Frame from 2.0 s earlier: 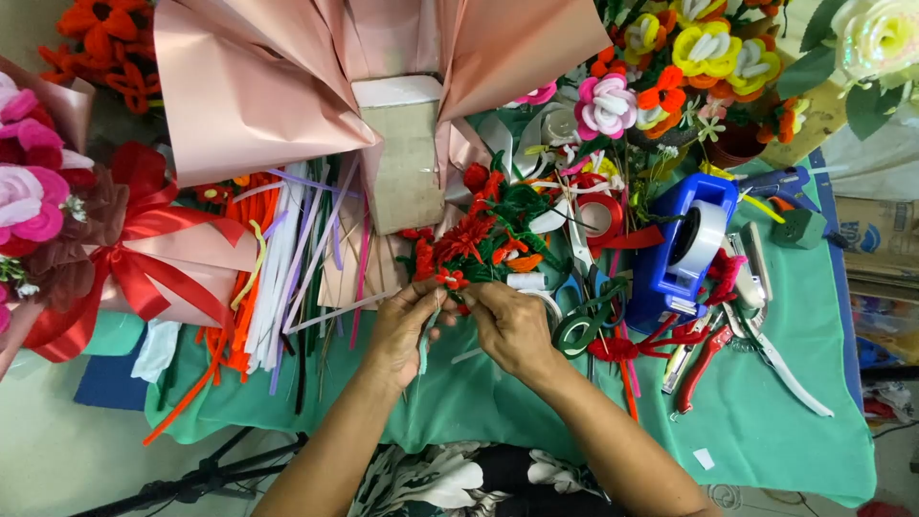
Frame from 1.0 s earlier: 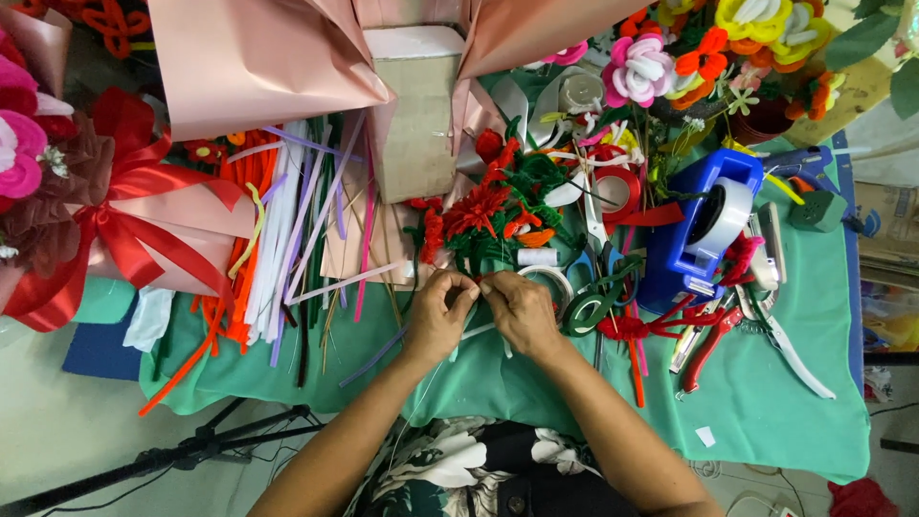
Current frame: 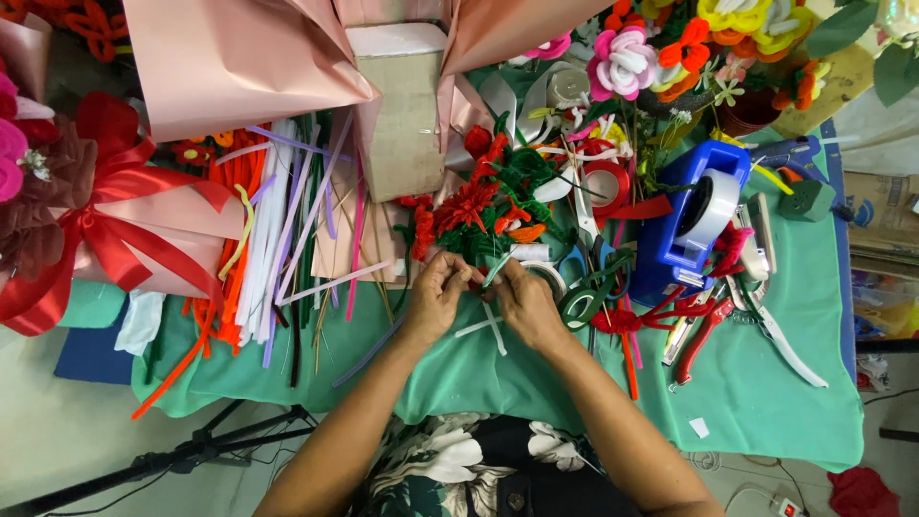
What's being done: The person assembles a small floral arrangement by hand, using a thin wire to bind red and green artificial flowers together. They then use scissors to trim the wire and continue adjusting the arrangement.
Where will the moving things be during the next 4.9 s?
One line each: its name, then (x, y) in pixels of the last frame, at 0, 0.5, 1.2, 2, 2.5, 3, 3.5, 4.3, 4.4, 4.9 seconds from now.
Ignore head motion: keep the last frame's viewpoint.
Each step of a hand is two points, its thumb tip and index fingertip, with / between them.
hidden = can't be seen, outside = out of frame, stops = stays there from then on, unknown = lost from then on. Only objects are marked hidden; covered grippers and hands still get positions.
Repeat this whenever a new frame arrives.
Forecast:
small red pipe-cleaner flower with mint stem: (480, 280) (475, 299) (471, 299) (466, 298) (468, 297) (471, 300) (471, 301) (468, 300) stops
thin white binding wire: (408, 399) hidden hidden (369, 398) (370, 398) (392, 409) (393, 419) (393, 413) (393, 413) (405, 403)
left hand: (469, 268)/(469, 271) (468, 290)/(469, 292) (470, 307)/(470, 299) (461, 297)/(468, 292) (463, 295)/(467, 291) (467, 304)/(471, 301) (468, 305)/(470, 302) (463, 312)/(467, 305) stops
right hand: (493, 279)/(494, 283) (490, 295)/(492, 299) (490, 292)/(497, 302) (497, 280)/(499, 277) (478, 310)/(484, 310) (497, 297)/(481, 270) (476, 317)/(480, 308) (477, 319)/(483, 322) (479, 323)/(483, 319) (487, 307)/(492, 304)

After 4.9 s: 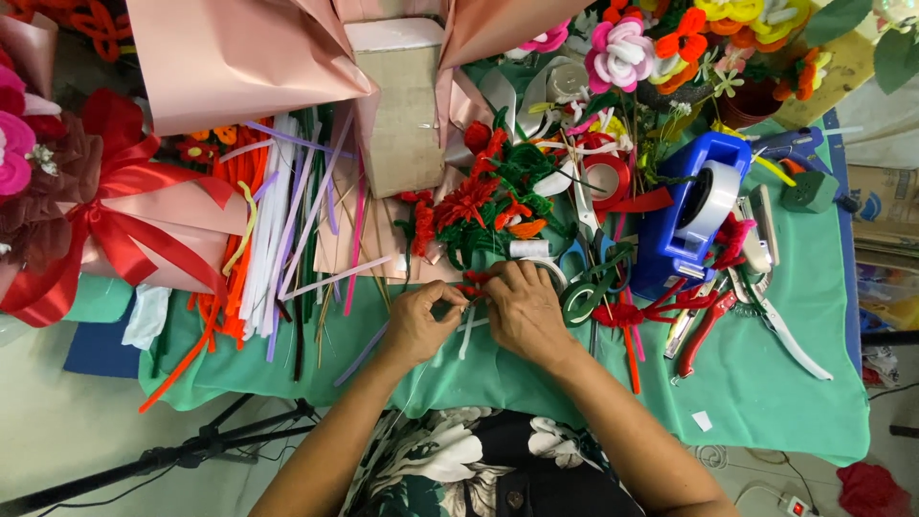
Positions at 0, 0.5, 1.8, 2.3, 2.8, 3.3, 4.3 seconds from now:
small red pipe-cleaner flower with mint stem: (462, 297) (442, 306) (465, 293) (466, 288) stops
thin white binding wire: (406, 396) (402, 402) hidden hidden (402, 402) (405, 388) (499, 396)
left hand: (459, 309)/(462, 304) (451, 295)/(457, 294) (474, 297)/(468, 304) (468, 306)/(469, 308) (468, 291)/(477, 294) (474, 298)/(473, 298) (472, 308)/(474, 317)
right hand: (487, 301)/(492, 298) (500, 352)/(497, 351) (476, 292)/(472, 295) (477, 295)/(470, 292) (478, 288)/(475, 295) (481, 278)/(479, 287) (500, 273)/(494, 282)

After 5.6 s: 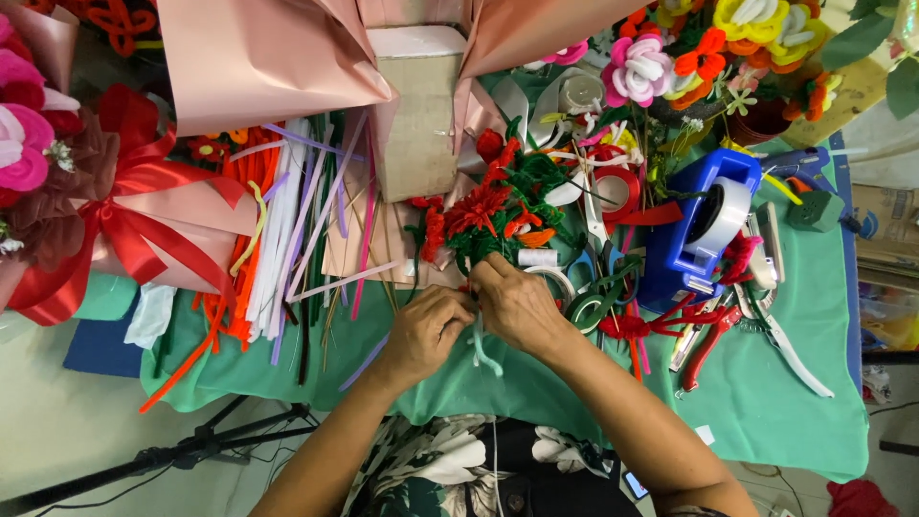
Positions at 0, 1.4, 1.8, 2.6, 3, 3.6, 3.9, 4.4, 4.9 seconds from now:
thin white binding wire: (494, 424) (491, 423) (489, 405) (498, 414) (493, 413) (491, 424) (487, 422) stops
left hand: (467, 312)/(466, 320) (455, 313)/(458, 313) (456, 309)/(455, 298) (458, 312)/(461, 293) (460, 310)/(463, 284) (451, 308)/(454, 278) stops
right hand: (481, 284)/(482, 291) (476, 307)/(470, 308) (466, 314)/(466, 311) (468, 304)/(467, 303) (463, 306)/(465, 304) (465, 307)/(460, 309) (473, 313)/(457, 306) (471, 319)/(459, 309) (475, 300)/(464, 296)

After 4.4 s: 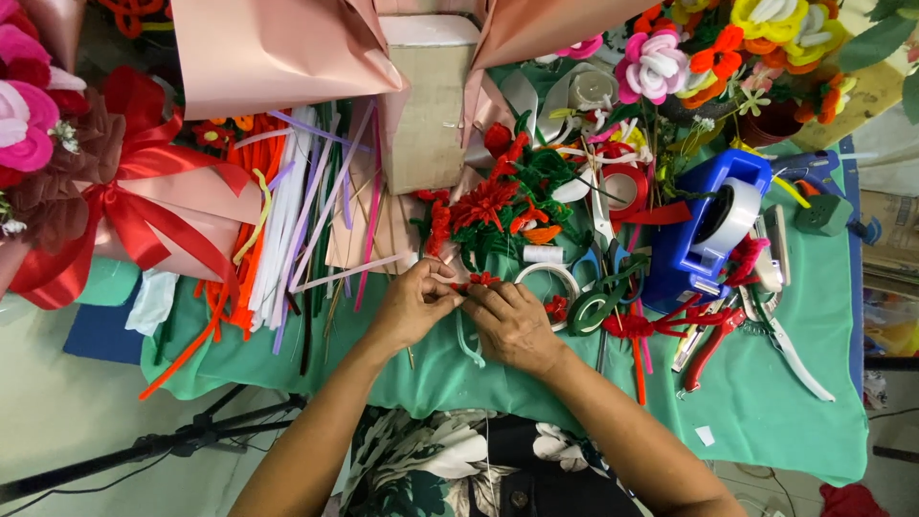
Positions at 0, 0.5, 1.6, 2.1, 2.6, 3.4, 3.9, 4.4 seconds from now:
small red pipe-cleaner flower with mint stem: (461, 290) (459, 289) (460, 291) (460, 294) (459, 292) (455, 289) (461, 291) (449, 244)
thin white binding wire: (487, 421) (484, 419) (486, 417) (485, 417) (485, 416) (465, 300) (468, 302) (465, 372)
left hand: (456, 303)/(454, 277) (456, 302)/(455, 278) (448, 297)/(454, 271) (453, 298)/(454, 268) (450, 301)/(451, 272) (432, 304)/(438, 282) (439, 300)/(449, 290) (465, 270)/(449, 255)
right hand: (476, 315)/(463, 304) (480, 296)/(469, 292) (469, 300)/(473, 300) (466, 299)/(473, 302) (469, 301)/(475, 303) (491, 304)/(490, 304) (485, 298)/(484, 302) (484, 282)/(484, 284)

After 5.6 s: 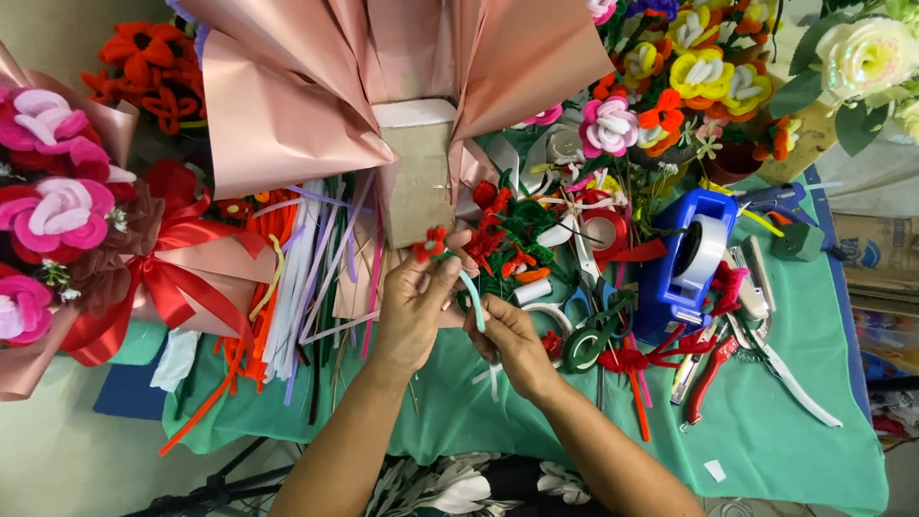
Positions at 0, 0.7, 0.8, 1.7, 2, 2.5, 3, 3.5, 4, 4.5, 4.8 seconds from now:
small red pipe-cleaner flower with mint stem: (434, 250) (416, 248) (415, 248) (413, 258) (408, 265) (432, 271) (443, 270) (435, 265) (477, 279) (497, 307) (502, 302)
scissors with blue and black handles: (587, 269) (587, 269) (587, 269) (587, 269) (587, 269) (587, 269) (585, 262) (622, 243) (686, 239) (561, 265) (550, 270)
left hand: (461, 261)/(469, 235) (430, 255)/(457, 262) (431, 254)/(456, 258) (415, 270)/(429, 258) (406, 282)/(412, 278) (431, 289)/(433, 278) (442, 287)/(444, 281) (432, 283)/(436, 273) (470, 298)/(471, 286) (498, 310)/(507, 308) (501, 313)/(505, 317)
right hand: (480, 313)/(467, 329) (473, 326)/(464, 348) (475, 326)/(465, 348) (527, 293)/(520, 304) (520, 304)/(513, 310) (607, 285)/(612, 274) (580, 284)/(596, 275) (612, 267)/(624, 261) (680, 235)/(690, 234) (570, 285)/(549, 273) (556, 319)/(535, 291)

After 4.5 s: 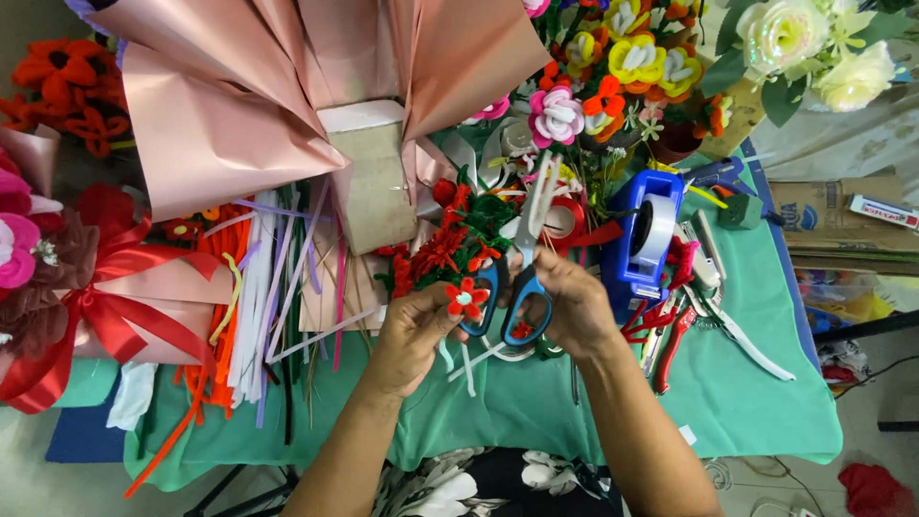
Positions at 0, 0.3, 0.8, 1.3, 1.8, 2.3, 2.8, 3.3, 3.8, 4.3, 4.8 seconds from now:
small red pipe-cleaner flower with mint stem: (465, 300) (470, 295) (459, 280) (461, 283) (393, 250) (407, 250) (404, 233) (399, 242) (411, 254) (419, 263) (434, 264)
scissors with blue and black handles: (524, 253) (514, 260) (502, 253) (512, 246) (567, 279) (530, 330) (506, 331) (544, 272) (461, 305) (470, 306) (503, 252)
thin white binding wire: hidden hidden hidden hidden hidden hidden hidden (438, 391) (439, 410) (439, 420) (432, 385)
left hand: (467, 303)/(475, 300) (470, 306)/(475, 309) (460, 290)/(466, 298) (463, 291)/(474, 290) (400, 259)/(412, 255) (414, 266)/(415, 257) (412, 263)/(413, 239) (408, 243)/(436, 236) (416, 256)/(442, 246) (436, 278)/(437, 287) (448, 288)/(448, 288)
right hand: (535, 271)/(514, 262) (525, 306)/(502, 281) (490, 295)/(488, 300) (503, 281)/(498, 284) (575, 323)/(544, 326) (551, 376)/(500, 377) (521, 374)/(490, 377) (534, 313)/(493, 300) (447, 355)/(438, 319) (458, 355)/(450, 329) (502, 294)/(456, 280)

